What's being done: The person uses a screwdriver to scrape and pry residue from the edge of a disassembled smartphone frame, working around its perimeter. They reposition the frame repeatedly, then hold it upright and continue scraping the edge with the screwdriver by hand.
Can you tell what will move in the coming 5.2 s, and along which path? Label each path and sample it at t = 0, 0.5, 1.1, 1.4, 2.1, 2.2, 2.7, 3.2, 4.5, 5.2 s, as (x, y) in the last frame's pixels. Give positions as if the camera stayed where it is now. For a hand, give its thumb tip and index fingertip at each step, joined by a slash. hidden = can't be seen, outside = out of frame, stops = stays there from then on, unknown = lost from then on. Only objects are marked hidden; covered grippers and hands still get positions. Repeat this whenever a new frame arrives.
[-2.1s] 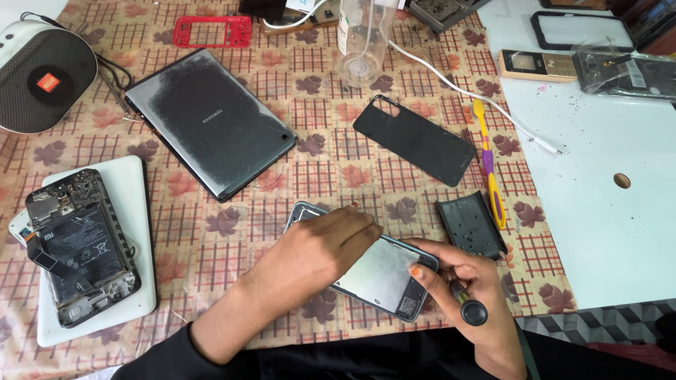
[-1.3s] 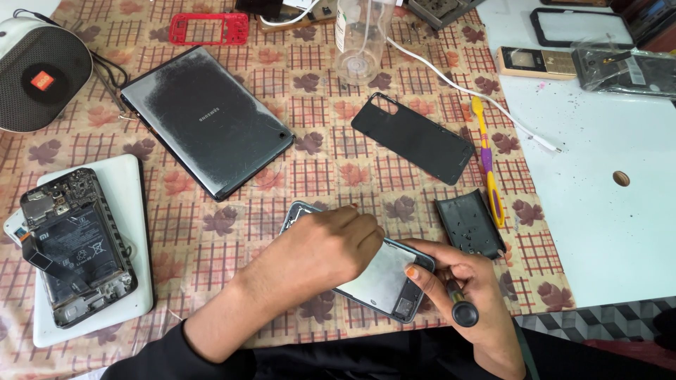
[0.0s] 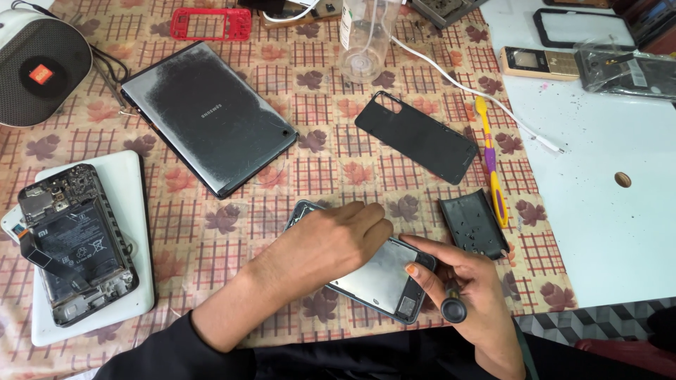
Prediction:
disassembled smartphone frame with silver plate: (359, 262) (359, 276) (356, 287) stops
green and black screwdriver: (451, 294) (549, 327) (435, 301) (451, 308) (446, 300) (453, 304) (451, 295) (444, 292) (471, 283) (463, 280)
left hand: (354, 242)/(369, 231) (370, 251)/(381, 240) (368, 247)/(391, 235) (351, 308)/(368, 243) (349, 314)/(372, 252) (350, 313)/(373, 251) (349, 314)/(372, 252) (347, 312)/(369, 251) (358, 260)/(365, 262) (370, 256)/(373, 243)
right hand: (410, 270)/(407, 239) (501, 278)/(465, 269) (415, 295)/(422, 271) (424, 301)/(437, 288) (421, 290)/(442, 292) (427, 291)/(449, 293) (425, 288)/(441, 288) (421, 288)/(433, 284) (448, 272)/(453, 267) (441, 271)/(446, 265)

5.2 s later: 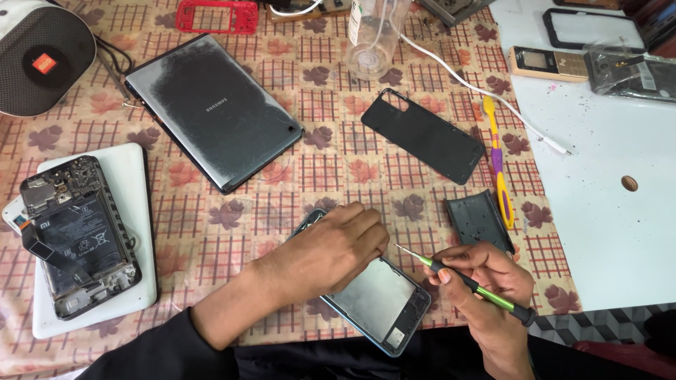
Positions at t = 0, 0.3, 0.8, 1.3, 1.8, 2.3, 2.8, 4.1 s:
green and black screwdriver: (465, 281) (464, 281) (467, 285) (431, 271) (412, 249) (414, 257) stops
left hand: (372, 255)/(375, 242) (372, 256)/(379, 244) (370, 256)/(364, 258) (360, 258)/(381, 240) (368, 256)/(377, 241) (372, 258)/(381, 243) (374, 258)/(384, 239) (344, 224)/(354, 227)
right hand: (443, 271)/(448, 265) (443, 271)/(448, 264) (440, 272)/(446, 266) (404, 275)/(406, 246) (390, 270)/(395, 241) (385, 263)/(395, 250) (387, 262)/(395, 248) (408, 253)/(403, 229)

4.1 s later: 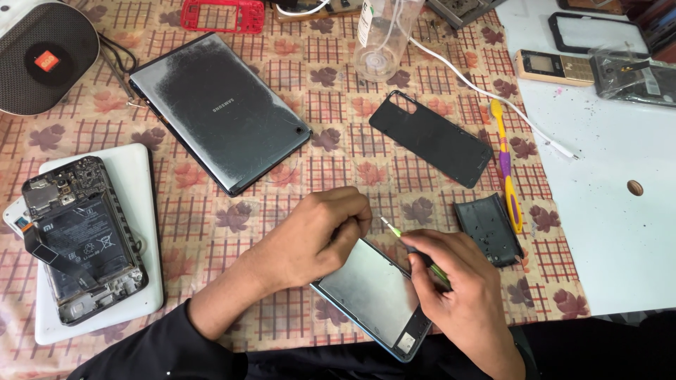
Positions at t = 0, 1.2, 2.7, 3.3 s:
green and black screwdriver: (421, 256) (440, 290) (449, 268) (440, 289)
left hand: (349, 226)/(359, 229) (379, 255)/(382, 249) (348, 266)/(369, 250) (367, 263)/(374, 240)
right hand: (412, 256)/(408, 232) (434, 300)/(430, 280) (437, 269)/(438, 246) (430, 293)/(427, 271)

